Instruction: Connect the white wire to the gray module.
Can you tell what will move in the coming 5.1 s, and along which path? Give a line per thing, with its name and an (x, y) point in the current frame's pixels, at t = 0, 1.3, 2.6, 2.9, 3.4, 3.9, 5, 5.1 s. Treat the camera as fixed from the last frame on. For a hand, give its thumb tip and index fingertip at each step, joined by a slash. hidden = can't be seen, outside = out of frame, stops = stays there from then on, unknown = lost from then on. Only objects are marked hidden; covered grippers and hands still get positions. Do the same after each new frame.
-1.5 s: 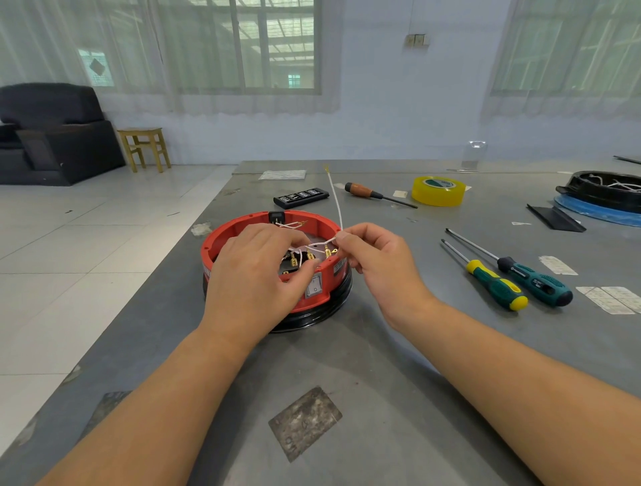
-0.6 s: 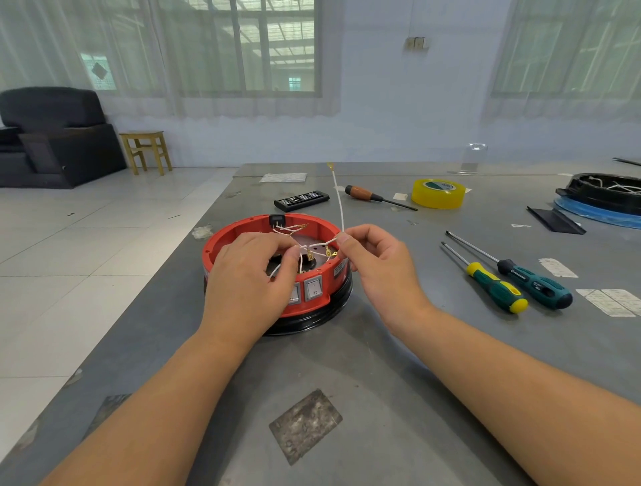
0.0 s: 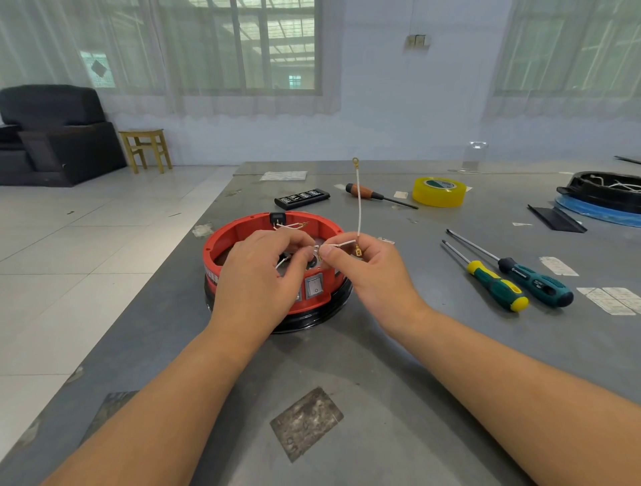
round red housing with gray switches: (280, 271) (280, 271) (280, 271) (280, 271) (277, 271) (282, 253) (301, 207) (299, 207)
white wire with brass terminals: (353, 240) (354, 233) (326, 246) (326, 246) (382, 217) (382, 238) (328, 205) (314, 204)
left hand: (308, 248)/(313, 243) (300, 246)/(303, 249) (308, 246)/(312, 252) (309, 247)/(314, 252) (238, 236)/(201, 242) (244, 255)/(244, 242) (269, 262)/(227, 213) (264, 258)/(227, 213)
right hand: (322, 244)/(318, 247) (328, 237)/(343, 217) (325, 240)/(324, 243) (327, 241)/(320, 238) (331, 250)/(324, 253) (336, 258)/(329, 263) (306, 246)/(305, 249) (288, 248)/(285, 250)

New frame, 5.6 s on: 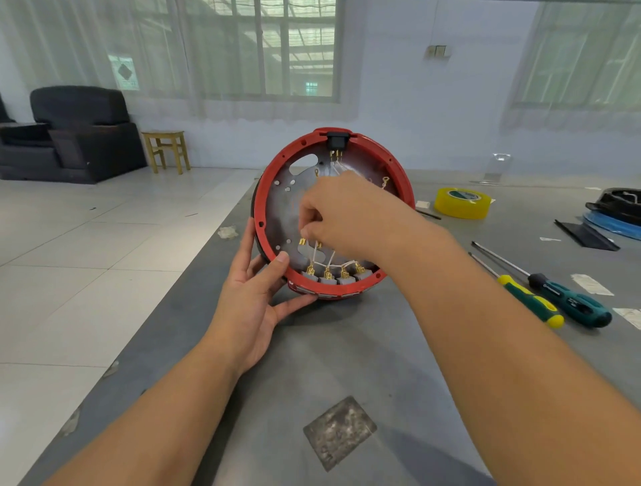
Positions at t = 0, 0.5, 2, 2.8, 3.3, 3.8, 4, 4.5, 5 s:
white wire with brass terminals: (309, 236) (326, 238) (317, 260) (316, 262) (317, 265) (314, 267) (311, 269) (337, 262) (318, 263)
left hand: (289, 258)/(261, 217) (290, 260)/(262, 218) (291, 262)/(264, 221) (292, 267)/(265, 225) (291, 267)/(263, 227) (288, 256)/(268, 238) (293, 255)/(275, 234) (290, 258)/(267, 234) (288, 258)/(261, 234)
right hand: (307, 224)/(304, 234) (328, 227)/(317, 235) (317, 254)/(313, 259) (313, 256)/(311, 261) (314, 260)/(314, 265) (310, 262)/(313, 267) (305, 264)/(312, 269) (313, 231)/(307, 234) (327, 259)/(324, 263)

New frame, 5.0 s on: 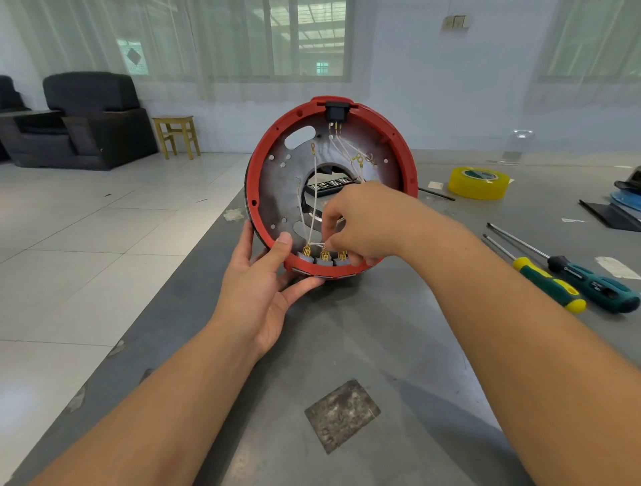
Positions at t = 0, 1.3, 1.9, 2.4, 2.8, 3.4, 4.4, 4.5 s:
left hand: (291, 238)/(264, 214) (293, 240)/(268, 216) (288, 238)/(268, 219) (281, 231)/(270, 225) (265, 224)/(273, 218) (297, 249)/(280, 228) (306, 257)/(275, 222) (306, 257)/(275, 223)
right hand: (331, 240)/(328, 243) (321, 242)/(325, 245) (319, 246)/(323, 248) (339, 229)/(340, 234) (331, 243)/(327, 246) (323, 245)/(323, 250) (319, 239)/(320, 246) (321, 237)/(321, 244)

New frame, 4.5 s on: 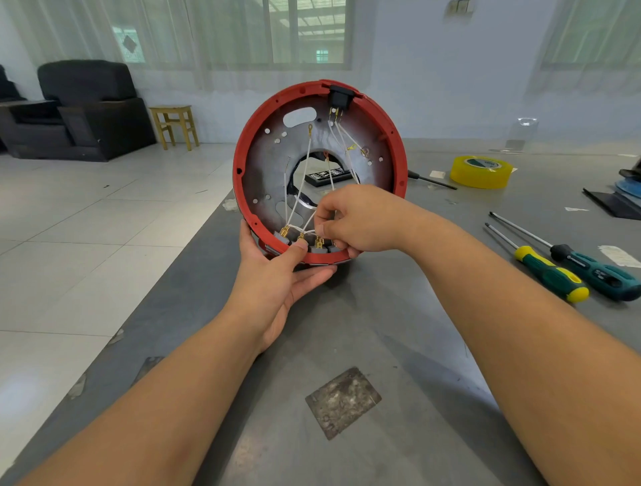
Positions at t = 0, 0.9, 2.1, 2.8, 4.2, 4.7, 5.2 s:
white wire with brass terminals: (314, 233) (310, 232) (314, 232) (317, 232) (298, 229) (296, 231) (305, 225)
left hand: (306, 245)/(275, 211) (306, 246)/(270, 214) (295, 238)/(272, 220) (289, 232)/(274, 212) stops
right hand: (322, 225)/(321, 233) (319, 224)/(317, 233) (329, 227)/(324, 232) (323, 227)/(328, 237) (312, 226)/(313, 230) stops

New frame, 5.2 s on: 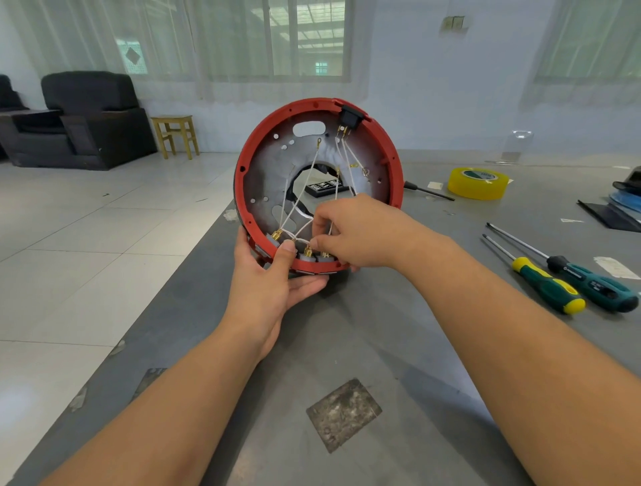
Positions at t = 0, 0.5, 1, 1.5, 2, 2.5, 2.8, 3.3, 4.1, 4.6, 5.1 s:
round red housing with gray switches: (319, 186) (320, 187) (317, 186) (317, 187) (316, 187) (314, 187) (323, 199) (343, 227) (348, 273) stops
white wire with brass terminals: (309, 241) (315, 244) (318, 240) (318, 242) (316, 245) (315, 242) (386, 271) stops
left hand: (292, 242)/(273, 220) (307, 248)/(269, 214) (304, 254)/(263, 213) (304, 255)/(262, 214) (303, 257)/(262, 217) (300, 253)/(254, 216) (306, 248)/(271, 230) (338, 257)/(325, 213) (391, 286)/(360, 277) (394, 287)/(361, 277) (347, 207)/(349, 220)
right hand: (309, 238)/(319, 239) (319, 239)/(324, 248) (324, 234)/(323, 243) (323, 237)/(324, 245) (319, 242)/(321, 252) (319, 242)/(316, 239) (346, 278)/(358, 247) (358, 274)/(385, 260) (372, 214)/(365, 214) (375, 225)/(369, 231) (371, 225)/(367, 220)

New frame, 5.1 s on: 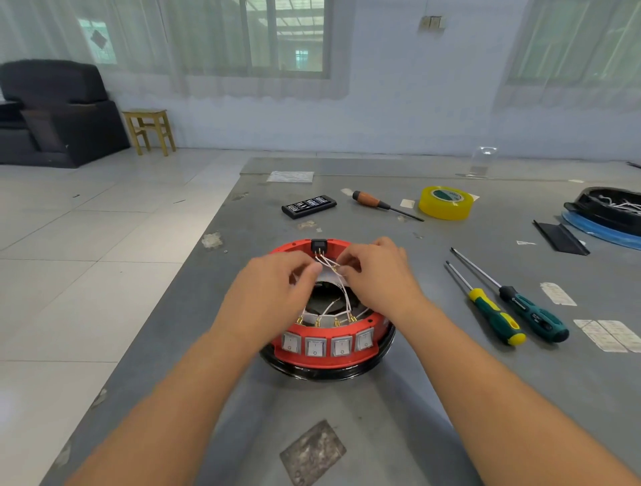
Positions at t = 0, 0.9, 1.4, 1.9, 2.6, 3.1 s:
yellow and green screwdriver: (492, 312) (492, 312) (492, 312) (492, 312) (476, 293) (424, 325)
teal and black screwdriver: (523, 307) (523, 307) (523, 307) (523, 307) (492, 282) (438, 305)
left hand: (317, 259)/(320, 266) (326, 260)/(321, 266) (312, 262)/(332, 253) (317, 262)/(325, 269) (267, 304)/(260, 282) (294, 303)/(288, 282)
right hand: (342, 263)/(338, 257) (348, 266)/(340, 265) (344, 264)/(336, 264) (343, 268)/(335, 269) (452, 293)/(492, 289) (413, 314)/(433, 325)

